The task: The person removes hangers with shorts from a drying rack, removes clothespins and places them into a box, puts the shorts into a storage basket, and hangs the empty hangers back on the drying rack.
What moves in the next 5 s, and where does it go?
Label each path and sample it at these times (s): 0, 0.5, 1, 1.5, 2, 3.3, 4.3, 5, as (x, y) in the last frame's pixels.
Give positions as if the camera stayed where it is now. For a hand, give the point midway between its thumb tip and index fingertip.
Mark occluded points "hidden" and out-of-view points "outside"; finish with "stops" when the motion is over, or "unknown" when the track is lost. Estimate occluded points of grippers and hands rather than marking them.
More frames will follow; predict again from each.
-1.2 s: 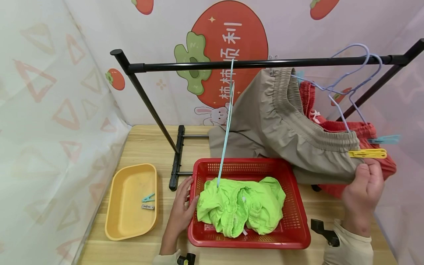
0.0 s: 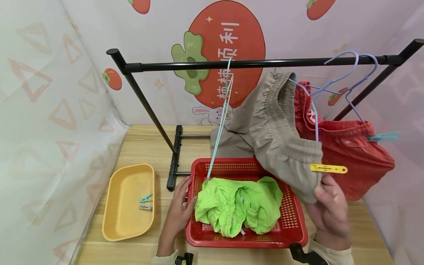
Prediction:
gray shorts: (272, 140) (262, 148) (259, 152) (257, 159) (260, 175) (260, 180) (250, 182) (249, 177)
purple wire hanger: (313, 107) (285, 124) (271, 127) (259, 138) (239, 158) (221, 172) (232, 163) (240, 186)
yellow clothespin: (329, 169) (288, 183) (289, 173) (288, 184) (281, 200) (252, 219) (205, 227) (183, 208)
gray clothespin: (277, 71) (274, 80) (254, 95) (235, 107) (209, 132) hidden (253, 119) (298, 164)
left hand: (194, 189) (198, 191) (196, 190) (202, 191) (226, 201) (235, 190) (222, 191) (212, 197)
right hand: (314, 174) (270, 191) (283, 191) (286, 201) (283, 216) (257, 237) (276, 188) (300, 165)

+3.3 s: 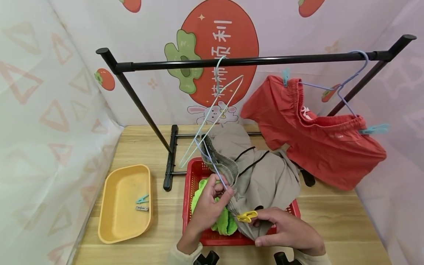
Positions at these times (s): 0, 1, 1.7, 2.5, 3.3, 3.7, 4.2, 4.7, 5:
gray shorts: (255, 178) (245, 181) (244, 175) (238, 181) (238, 190) (236, 188) (238, 192) (235, 199) (236, 193)
purple wire hanger: (217, 171) (228, 162) (236, 184) (222, 182) (226, 175) (232, 169) (233, 177) (230, 179) (233, 173)
yellow clothespin: (248, 216) (202, 226) (178, 208) (148, 185) (152, 179) (170, 172) (167, 193) (160, 185) (168, 179)
gray clothespin: hidden (247, 117) (292, 162) (289, 181) (303, 178) (313, 177) (317, 179) (312, 193) (309, 183)
left hand: (231, 189) (218, 189) (208, 196) (191, 184) (191, 176) (154, 171) (167, 195) (158, 184) (166, 181)
right hand: (254, 234) (272, 186) (295, 162) (285, 187) (295, 184) (304, 181) (309, 185) (304, 200) (301, 189)

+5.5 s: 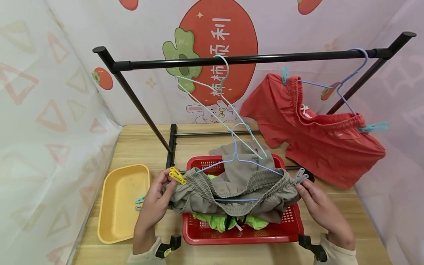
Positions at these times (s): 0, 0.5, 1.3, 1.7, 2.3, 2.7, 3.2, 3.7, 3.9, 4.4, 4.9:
yellow clothespin: (177, 176) (177, 176) (179, 179) (176, 180) (169, 181) (154, 177) (123, 189) (126, 195) (127, 198) (131, 207) (131, 207)
gray clothespin: (301, 177) (304, 175) (308, 174) (308, 174) (310, 173) (310, 173) (310, 173) (310, 174) (310, 174) (309, 173) (304, 174)
left hand: (176, 177) (177, 177) (173, 176) (170, 177) (160, 178) (145, 178) (125, 188) (129, 195) (136, 190) (163, 183) (220, 189)
right hand: (298, 191) (303, 191) (305, 187) (307, 187) (309, 187) (309, 187) (308, 186) (308, 186) (308, 185) (307, 185) (305, 188)

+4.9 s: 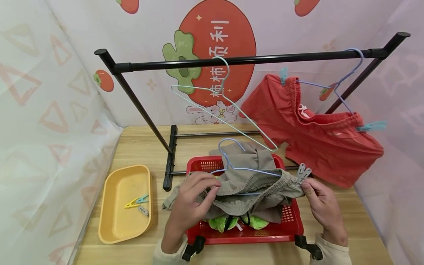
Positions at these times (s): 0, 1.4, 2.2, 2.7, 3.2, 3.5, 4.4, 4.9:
gray shorts: (240, 188) (233, 185) (232, 185) (230, 185) (241, 184) (239, 189) stops
gray clothespin: (303, 174) (305, 175) (301, 178) (293, 176) (266, 180) (217, 174) (140, 179) (129, 195)
left hand: (219, 189) (313, 175) (308, 179) (302, 175) (271, 179) (223, 174) (143, 179) (131, 192)

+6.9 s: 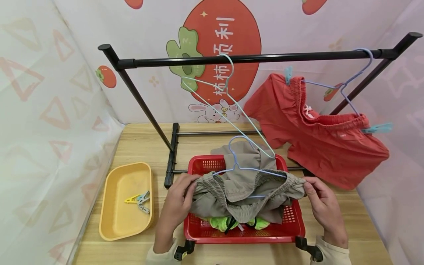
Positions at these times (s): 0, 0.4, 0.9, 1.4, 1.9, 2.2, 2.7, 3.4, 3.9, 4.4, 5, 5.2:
purple wire hanger: (237, 174) (236, 176) (236, 176) (234, 176) (233, 172) (235, 172) (244, 174) (256, 178) (264, 179) (278, 182) (292, 178) (291, 177)
left hand: (199, 182) (205, 180) (206, 179) (199, 179) (187, 178) (187, 179) (203, 182) (216, 187) (223, 192) (226, 196) (217, 197) (218, 198)
right hand: (304, 184) (303, 185) (301, 184) (305, 184) (311, 184) (303, 187) (291, 185) (264, 186) (251, 187) (258, 188) (282, 180) (277, 180)

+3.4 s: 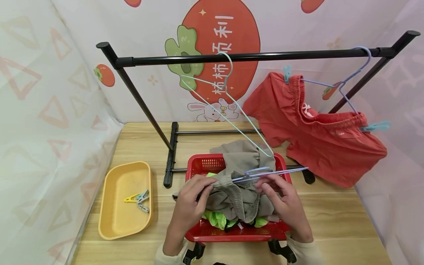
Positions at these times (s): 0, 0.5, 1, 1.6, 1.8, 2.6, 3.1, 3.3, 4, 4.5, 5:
purple wire hanger: (255, 177) (263, 178) (277, 180) (291, 177) (290, 176) (289, 150) (307, 156) (314, 150) (278, 144) (271, 133) (270, 117)
left hand: (215, 185) (222, 190) (225, 194) (216, 196) (217, 197) (232, 207) (230, 213) (225, 216) (209, 207) (200, 200) (200, 200)
right hand: (263, 185) (250, 186) (257, 186) (281, 179) (276, 179) (254, 184) (277, 180) (287, 176) (284, 169) (280, 141) (279, 123)

